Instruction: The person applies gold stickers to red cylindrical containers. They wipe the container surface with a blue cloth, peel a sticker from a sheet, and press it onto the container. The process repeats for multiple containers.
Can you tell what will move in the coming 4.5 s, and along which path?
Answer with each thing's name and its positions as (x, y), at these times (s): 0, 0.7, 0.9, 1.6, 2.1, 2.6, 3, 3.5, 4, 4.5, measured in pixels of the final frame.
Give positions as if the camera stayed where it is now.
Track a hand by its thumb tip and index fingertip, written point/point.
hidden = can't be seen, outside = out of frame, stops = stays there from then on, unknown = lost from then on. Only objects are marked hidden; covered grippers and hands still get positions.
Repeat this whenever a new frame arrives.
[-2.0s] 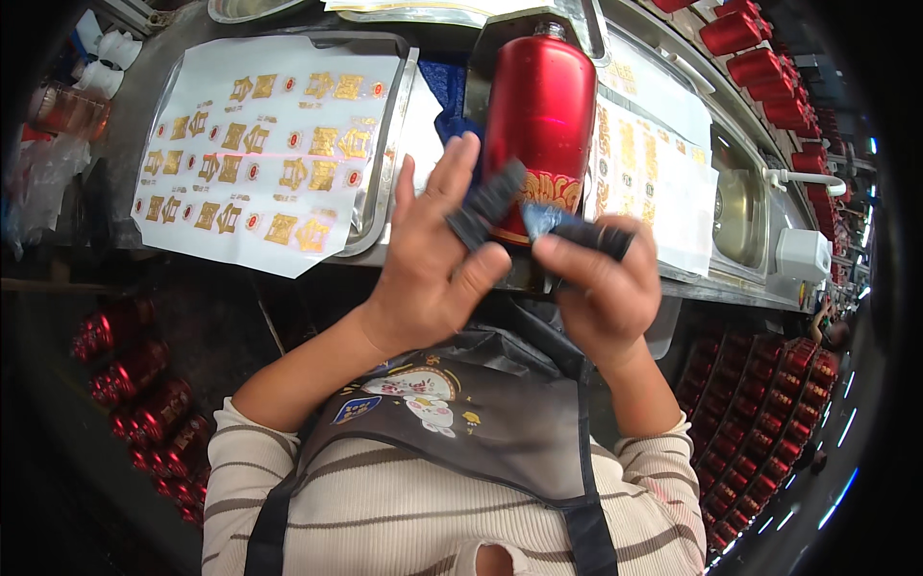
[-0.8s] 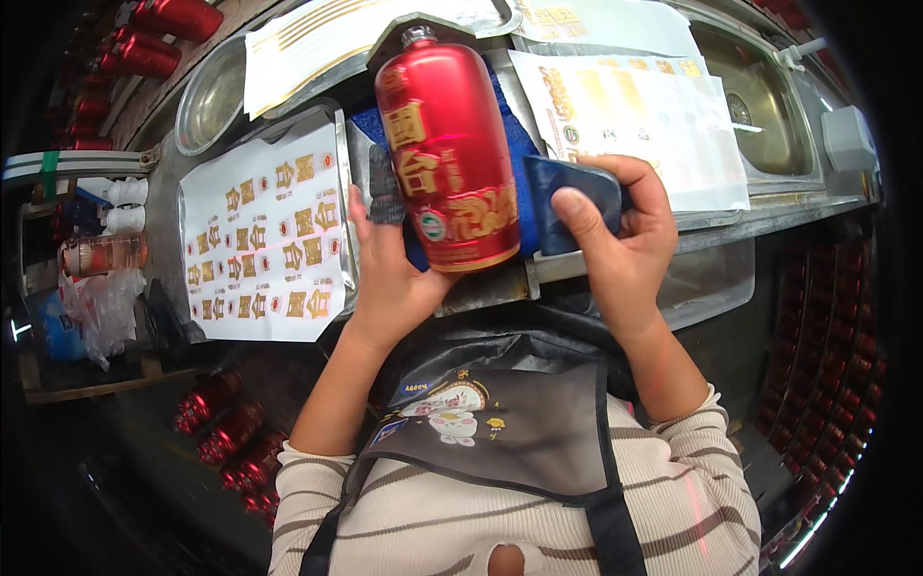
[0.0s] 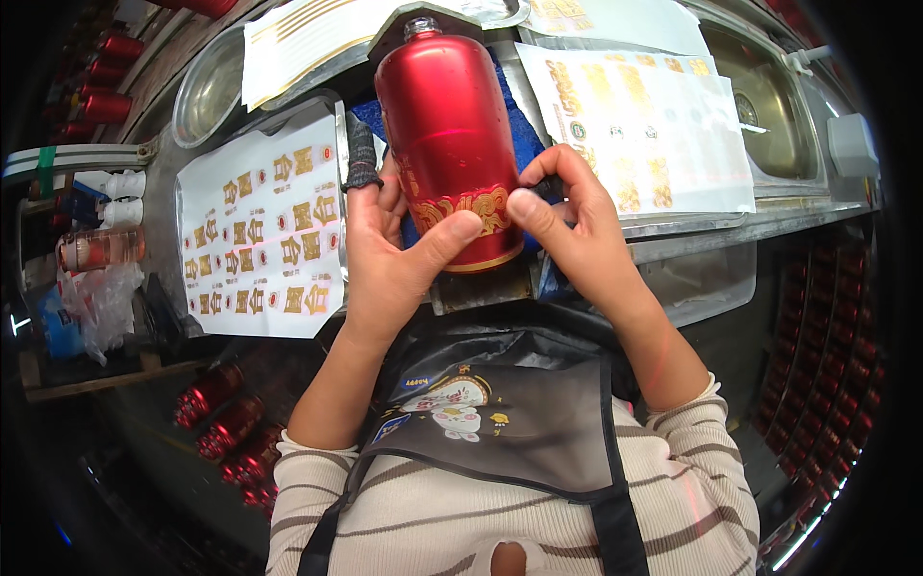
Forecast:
blue squeegee card: (549, 271) (493, 236) (515, 205) (585, 193) (488, 278) (534, 265) (468, 297) (569, 199) (537, 275) (542, 280)
left hand: (472, 211)/(412, 147) (487, 253)/(413, 161) (490, 250)/(406, 161) (495, 251)/(430, 155) (461, 254)/(451, 206) (477, 244)/(435, 159) (497, 241)/(439, 149) (497, 258)/(397, 152) (487, 214)/(405, 133) (464, 257)/(434, 201)
right hand: (503, 202)/(524, 186) (476, 222)/(479, 186) (504, 197)/(523, 170) (568, 184)/(596, 164) (524, 266)/(494, 266) (534, 256)/(520, 231) (517, 286)/(483, 276) (574, 178)/(588, 161) (501, 189)/(530, 165) (501, 259)/(509, 211)

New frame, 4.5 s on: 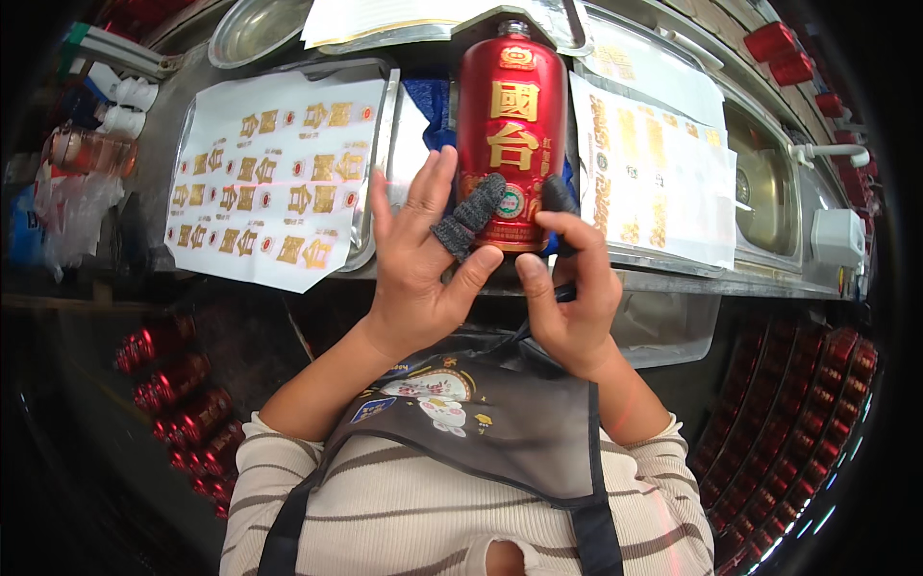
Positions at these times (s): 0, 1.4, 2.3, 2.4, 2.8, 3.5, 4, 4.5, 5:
red bottle with gold lettering: (512, 141) (522, 182) (341, 565) (334, 556) (332, 547) hidden hidden hidden hidden
plain red bottle: hidden hidden hidden hidden hidden outside outside (338, 55) (413, 137)
blue squeegee card: (560, 281) hidden hidden hidden hidden (647, 248) (618, 235) hidden hidden
left hand: (490, 244)/(475, 185) (489, 39)/(482, 50) outside (327, 567)/(331, 570) (313, 563)/(322, 568) outside outside outside (431, 93)/(385, 81)
right hand: (524, 254)/(545, 211) (517, 286)/(572, 155) (392, 249)/(308, 214) (395, 207)/(319, 169) (432, 235)/(374, 184) (628, 193)/(624, 160) (599, 179)/(600, 149) (401, 201)/(411, 47) (437, 256)/(484, 145)

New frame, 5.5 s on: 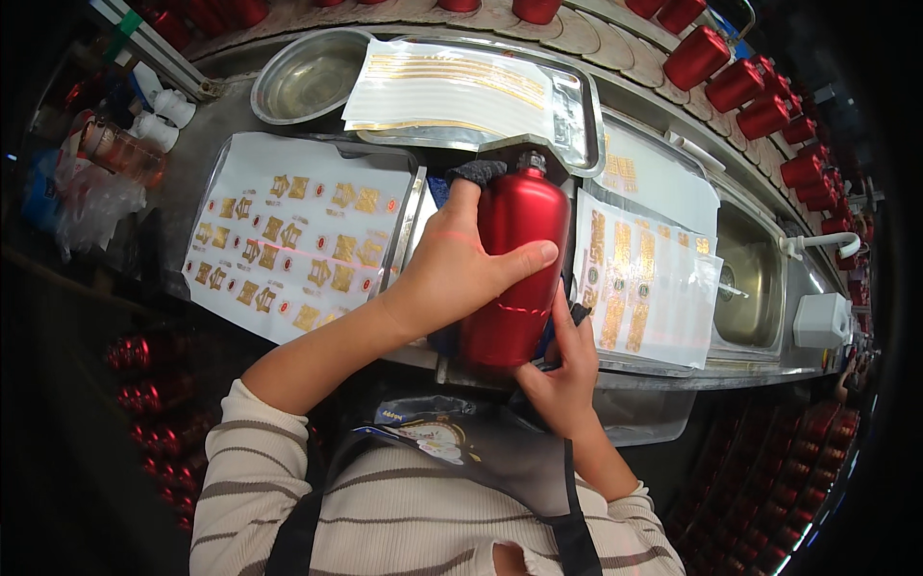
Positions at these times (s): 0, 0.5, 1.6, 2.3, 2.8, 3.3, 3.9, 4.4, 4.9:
blue squeegee card: hidden hidden (627, 317) (689, 383) (576, 448) (558, 439) stops
thin gold sticker strip: hidden hidden hidden (697, 276) (524, 387) (521, 373) stops
left hand: (546, 252)/(493, 198) (433, 119)/(408, 125) (413, 24)/(410, 14) (734, 267)/(744, 198) (484, 384)/(480, 348) (485, 364)/(479, 333) (490, 366)/(486, 331) stops
right hand: (510, 355)/(558, 283) (562, 364)/(592, 291) (622, 248)/(643, 185) (673, 315)/(658, 285) (557, 393)/(560, 392) (551, 381)/(554, 388) stops

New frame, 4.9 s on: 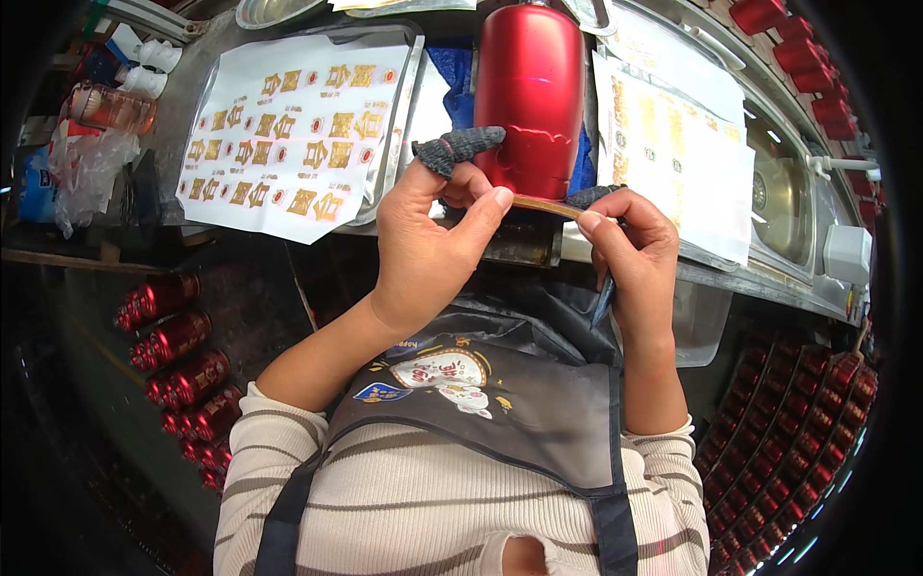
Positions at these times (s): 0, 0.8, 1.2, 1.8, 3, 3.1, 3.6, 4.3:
blue squeegee card: (603, 301) (582, 292) (572, 288) (594, 298) (586, 305) (592, 310) (595, 299) (593, 297)
thin gold sticker strip: (547, 206) (543, 203) (528, 200) (532, 202) (522, 205) (522, 206) (541, 205) (525, 206)
left hand: (501, 196)/(492, 145) (521, 192)/(480, 128) (477, 204)/(467, 150) (481, 245)/(473, 213) (481, 221)/(476, 165) (470, 239)/(463, 195) (492, 233)/(520, 205) (473, 236)/(467, 204)
right hand: (584, 218)/(586, 227) (562, 201)/(577, 211) (545, 203)/(576, 212) (578, 210)/(584, 219) (569, 220)/(572, 226) (577, 222)/(580, 229) (579, 212)/(578, 218) (573, 215)/(577, 221)

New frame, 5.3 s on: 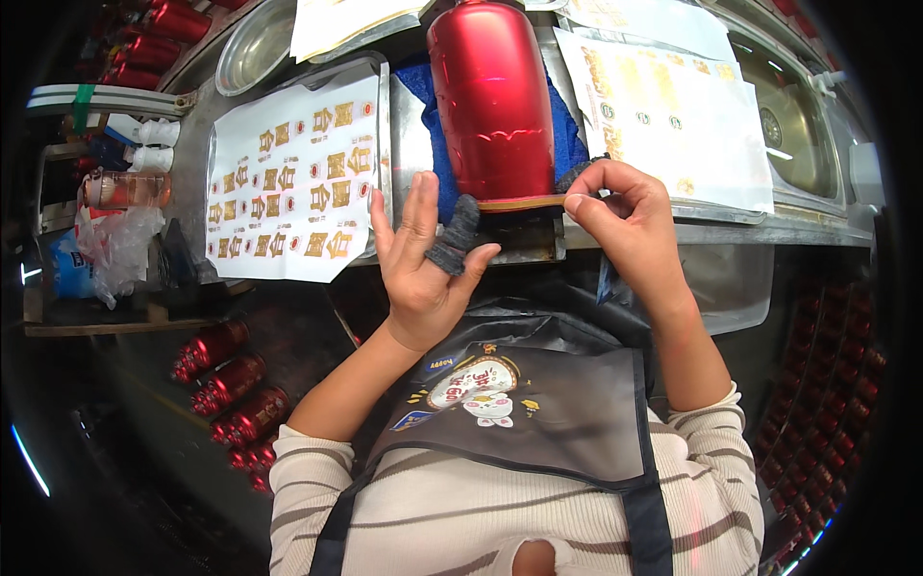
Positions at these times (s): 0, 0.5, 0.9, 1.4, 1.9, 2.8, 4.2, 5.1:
thin gold sticker strip: (519, 203) (523, 200) (514, 204) (512, 201) (514, 206) (520, 205) hidden (538, 204)
left hand: (490, 250)/(467, 216) (514, 208)/(499, 151) (485, 248)/(464, 215) (509, 231)/(515, 209) (486, 244)/(462, 205) (512, 212)/(495, 148) (504, 202)/(491, 166) (186, 244)/(166, 272)
right hand: (568, 199)/(574, 205) (560, 200)/(566, 204) (562, 200)/(571, 206) (566, 195)/(568, 199) (563, 206)/(571, 210) (558, 196)/(563, 203) (526, 186)/(561, 171) (586, 191)/(590, 184)

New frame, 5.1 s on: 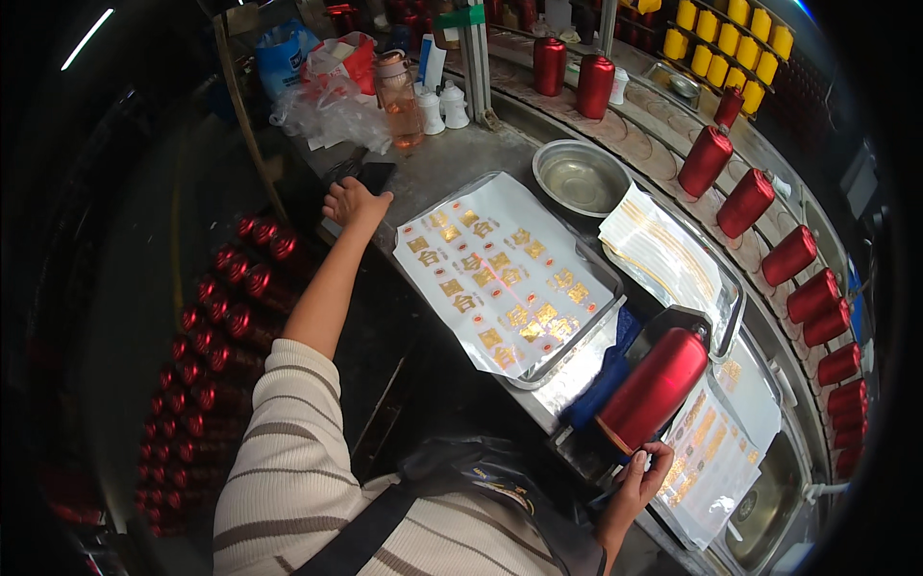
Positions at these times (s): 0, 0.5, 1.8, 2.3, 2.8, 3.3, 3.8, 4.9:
blue squeegee card: hidden hidden (615, 490) (618, 470) (617, 482) (601, 485) (592, 483) (590, 481)
left hand: (386, 194)/(348, 183) (389, 189)/(354, 181) (597, 443)/(628, 376) (617, 429)/(638, 386) (613, 429)/(632, 390) (601, 424)/(632, 365) (609, 417)/(627, 362) (607, 418)/(624, 366)
right hand: (640, 450)/(642, 449) (647, 447)/(649, 447) (655, 445)/(656, 440) (644, 432)/(653, 434) (654, 440)/(654, 434) (635, 447)/(642, 433) (616, 434)/(638, 431) (615, 441)/(621, 444)

